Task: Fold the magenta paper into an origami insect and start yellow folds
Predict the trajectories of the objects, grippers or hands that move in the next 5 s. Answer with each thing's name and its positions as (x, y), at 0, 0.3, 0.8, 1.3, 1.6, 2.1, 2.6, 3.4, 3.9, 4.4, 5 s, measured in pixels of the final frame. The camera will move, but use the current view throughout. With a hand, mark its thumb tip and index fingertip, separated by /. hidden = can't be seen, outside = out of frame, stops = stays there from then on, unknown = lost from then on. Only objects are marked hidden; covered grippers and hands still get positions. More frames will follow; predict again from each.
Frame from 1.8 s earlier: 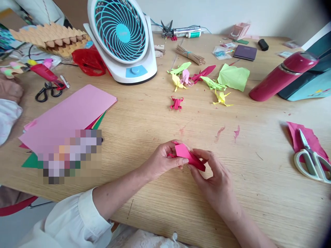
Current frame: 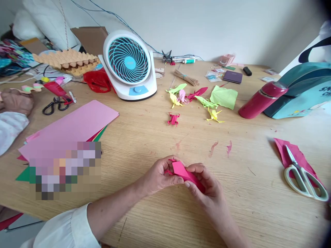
long magenta origami insect body: (187, 176) (186, 175) (185, 174) (200, 166) (203, 167) (196, 165) (193, 170) (197, 173) (198, 174) (202, 171) (197, 175)
small magenta origami piece with legs: (174, 119) (174, 119) (174, 119) (174, 120) (177, 119) (180, 164) (182, 165) (184, 166) (184, 164) (177, 160) (177, 168)
left hand: (187, 181)/(182, 171) (188, 185)/(183, 167) (189, 184)/(185, 164) (178, 117)/(167, 116) (180, 125)/(175, 121) (184, 176)/(186, 169) (189, 175)/(189, 170) (190, 176)/(193, 168) (188, 173)/(193, 166) (185, 171)/(186, 156) (177, 170)/(181, 167)
right hand: (187, 182)/(187, 174) (186, 180)/(186, 173) (187, 182)/(182, 165) (199, 173)/(198, 160) (202, 174)/(200, 159) (198, 174)/(193, 159) (190, 174)/(190, 160) (191, 174)/(189, 163) (193, 173)/(188, 162) (198, 172)/(194, 162) (196, 177)/(188, 168)

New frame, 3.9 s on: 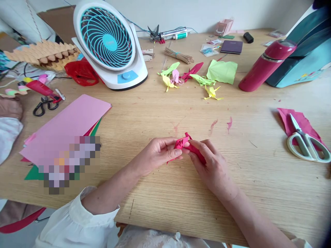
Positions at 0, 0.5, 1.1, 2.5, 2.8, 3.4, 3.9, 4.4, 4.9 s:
small magenta origami piece with legs: (180, 143) (173, 141) (174, 149) (179, 153) (180, 154) (181, 155) (180, 155) (181, 155) (177, 145)
left hand: (185, 152)/(190, 145) (183, 150)/(183, 136) (176, 152)/(180, 149) (180, 156)/(184, 150) (181, 158)/(185, 151) (182, 158)/(187, 154) (183, 158)/(188, 152) (183, 158)/(187, 151) (187, 160)/(181, 125)
right hand: (191, 152)/(186, 142) (196, 151)/(192, 141) (195, 156)/(187, 149) (190, 158)/(186, 154) (190, 158)/(187, 156) (193, 156)/(192, 146) (195, 150)/(191, 145) (196, 149)/(192, 146) (197, 148)/(195, 142)

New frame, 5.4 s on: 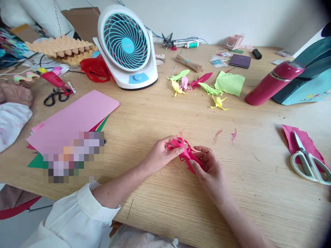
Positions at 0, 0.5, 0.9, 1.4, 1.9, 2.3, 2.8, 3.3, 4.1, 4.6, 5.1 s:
long magenta origami insect body: (192, 161) (195, 160) (198, 160) (200, 164) (202, 164) (202, 162) (203, 162) (199, 164) stops
small magenta origami piece with legs: (177, 144) (178, 149) (177, 147) (177, 149) (176, 152) (173, 148) (172, 145) (175, 150) stops
left hand: (186, 149)/(186, 147) (189, 157)/(186, 149) (187, 153)/(181, 146) (187, 157)/(185, 148) (185, 162)/(186, 153) (185, 159)/(182, 150) (185, 154)/(180, 146) (185, 147)/(185, 152) (183, 144)/(184, 155) (181, 142)/(183, 153) (178, 139)/(181, 152)
right hand: (190, 158)/(194, 149) (191, 159)/(193, 151) (194, 160)/(197, 157) (191, 163)/(190, 155) (193, 163)/(188, 156) (194, 161)/(189, 155) (195, 163)/(191, 156) (192, 164)/(186, 158) (192, 164)/(189, 156) (192, 164)/(187, 158) (193, 164)/(186, 158)

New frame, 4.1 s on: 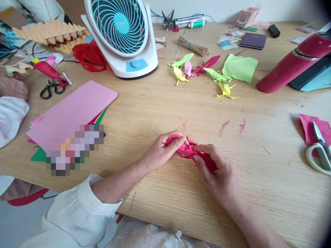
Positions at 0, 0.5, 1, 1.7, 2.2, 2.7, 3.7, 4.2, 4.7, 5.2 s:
long magenta origami insect body: (204, 158) (203, 159) (202, 160) (201, 160) (198, 160) (198, 161) (200, 159) (201, 159) stops
left hand: (187, 137)/(188, 148) (184, 134)/(186, 147) (181, 131)/(185, 145) (182, 132)/(185, 146) (182, 133)/(185, 147) (184, 135)/(185, 148) (185, 137)/(188, 148) (186, 136)/(187, 150) (188, 140)/(186, 150) (192, 142)/(188, 150)

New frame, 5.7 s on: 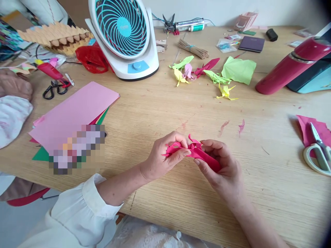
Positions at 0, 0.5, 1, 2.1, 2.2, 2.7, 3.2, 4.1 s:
long magenta origami insect body: (206, 158) (205, 160) (206, 160) (201, 161) (201, 161) (202, 160) (204, 161) (198, 163)
small magenta origami piece with legs: (175, 149) (174, 150) (179, 148) (179, 150) stops
left hand: (192, 151)/(186, 151) (190, 152)/(185, 151) (187, 140)/(184, 147) (190, 140)/(187, 148) (190, 139)/(187, 148) (191, 143)/(188, 151) (193, 146)/(190, 152) (188, 139)/(188, 149)
right hand: (197, 160)/(202, 145) (197, 162)/(200, 146) (199, 160)/(204, 149) (193, 160)/(191, 154) (193, 160)/(190, 154) (194, 158)/(191, 157) (196, 158)/(193, 157) (192, 164)/(191, 153)

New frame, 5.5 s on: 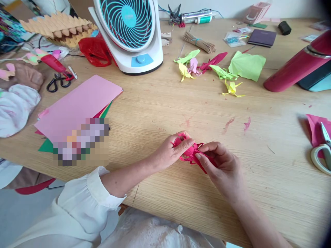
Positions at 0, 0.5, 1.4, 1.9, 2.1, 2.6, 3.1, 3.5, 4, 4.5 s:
long magenta origami insect body: (202, 158) (201, 158) (213, 152) (211, 154) (209, 155) (211, 155) (215, 140) (216, 146) (213, 147) (224, 142)
small magenta origami piece with legs: (184, 147) (182, 144) (192, 143) (190, 147) (190, 151) (192, 150) (187, 141) (191, 155) (192, 159) (197, 146)
left hand: (198, 138)/(191, 148) (201, 146)/(189, 145) (196, 155)/(200, 130) (192, 152)/(197, 145) (192, 156)/(198, 149) (194, 155)/(199, 150) (193, 146)/(194, 139) (197, 142)/(193, 140) (208, 170)/(202, 155) (200, 151)/(192, 128)
right hand: (197, 154)/(199, 153) (199, 152)/(201, 158) (213, 145)/(211, 151) (210, 144)/(207, 152) (210, 145)/(208, 154) (210, 144)/(208, 153) (220, 139)/(211, 143) (213, 144)/(209, 152) (208, 144)/(204, 153) (218, 138)/(215, 145)

